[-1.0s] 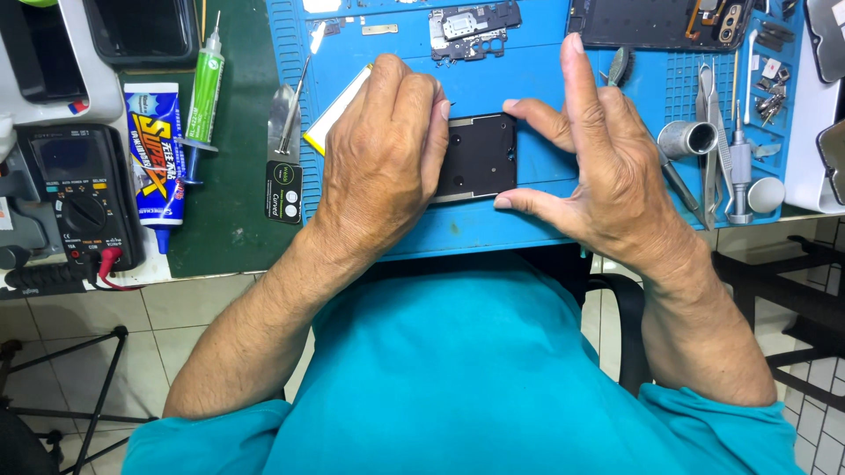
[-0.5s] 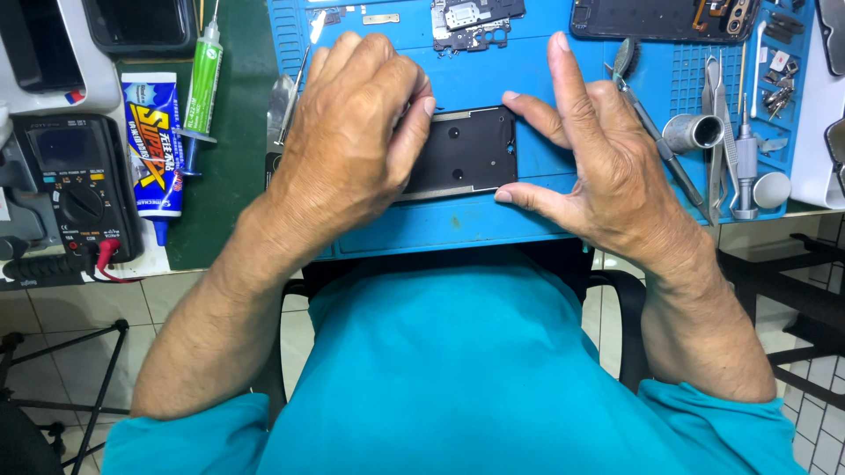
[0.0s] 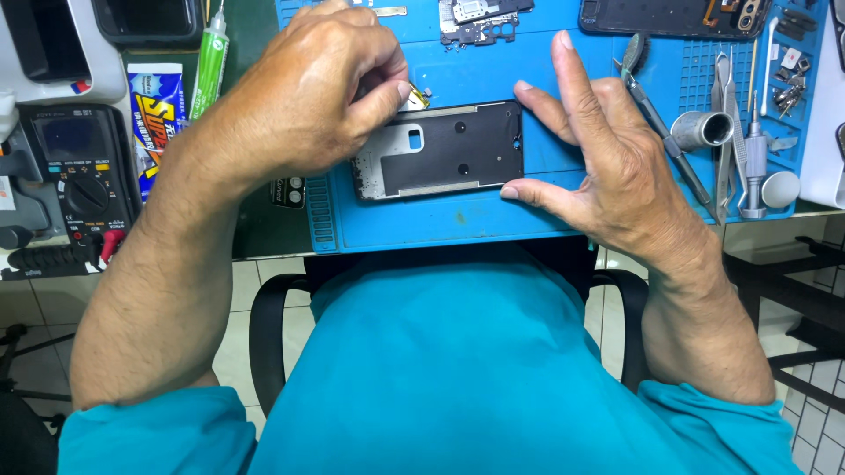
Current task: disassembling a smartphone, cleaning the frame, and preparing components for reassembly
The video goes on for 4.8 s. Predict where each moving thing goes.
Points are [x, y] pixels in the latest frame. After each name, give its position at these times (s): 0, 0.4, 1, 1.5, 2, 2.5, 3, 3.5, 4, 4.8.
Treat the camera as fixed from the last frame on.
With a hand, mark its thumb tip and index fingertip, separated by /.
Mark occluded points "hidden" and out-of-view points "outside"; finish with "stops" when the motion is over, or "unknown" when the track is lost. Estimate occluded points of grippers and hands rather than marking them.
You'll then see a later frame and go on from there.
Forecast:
blue and white glue tube: [154, 119] [154, 119] [154, 119] [154, 119] [154, 119] [154, 119] [154, 119] [118, 176] [535, 324] [545, 276]
small blue glue cap: hidden hidden hidden hidden hidden hidden hidden [115, 252] [493, 312] hidden
left hand: [405, 84]/[389, 93] [393, 75]/[385, 80] [406, 77]/[399, 70] [394, 52]/[383, 45] [274, 11]/[242, 30] [72, 97]/[68, 89] [200, 211]/[126, 200] [134, 237]/[102, 233] [493, 344]/[493, 314] [526, 265]/[481, 249]
right hand: [496, 198]/[565, 56] [502, 137]/[495, 83] [433, 117]/[406, 92] [435, 116]/[407, 94] [475, 101]/[429, 68] [671, 127]/[661, 81] [650, 183]/[649, 146] [499, 264]/[508, 228] [517, 346]/[492, 295] [529, 296]/[523, 242]

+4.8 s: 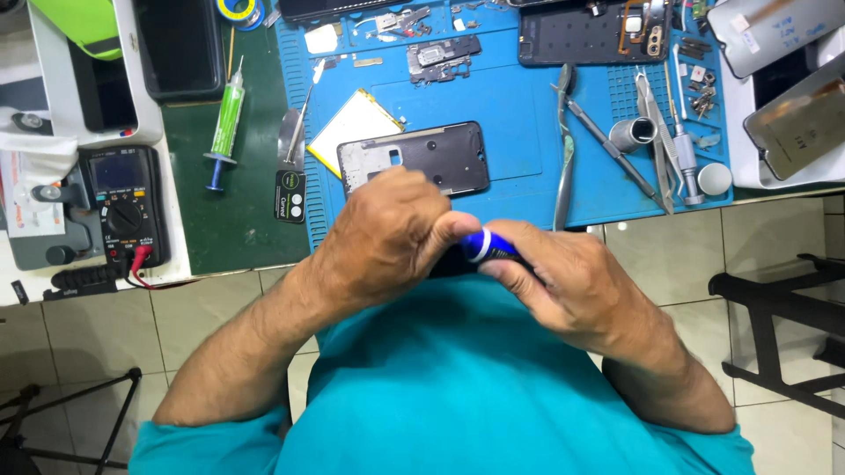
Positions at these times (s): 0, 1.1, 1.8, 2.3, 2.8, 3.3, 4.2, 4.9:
blue and white glue tube: [499, 249] [465, 219] [459, 204] [468, 228] [405, 203] [398, 212] [384, 208] [405, 235]
small blue glue cap: hidden [261, 141] [244, 147] stops
white tissue: hidden hidden hidden hidden hidden [428, 188] [504, 128] hidden
left hand: [472, 228]/[442, 229] [255, 147]/[246, 126] [469, 220]/[481, 180] [468, 252]/[487, 209] [398, 228]/[412, 170] [396, 239]/[394, 182] [383, 230]/[378, 183] [409, 251]/[422, 208]
right hand: [490, 272]/[482, 226] [447, 206]/[441, 176] unknown

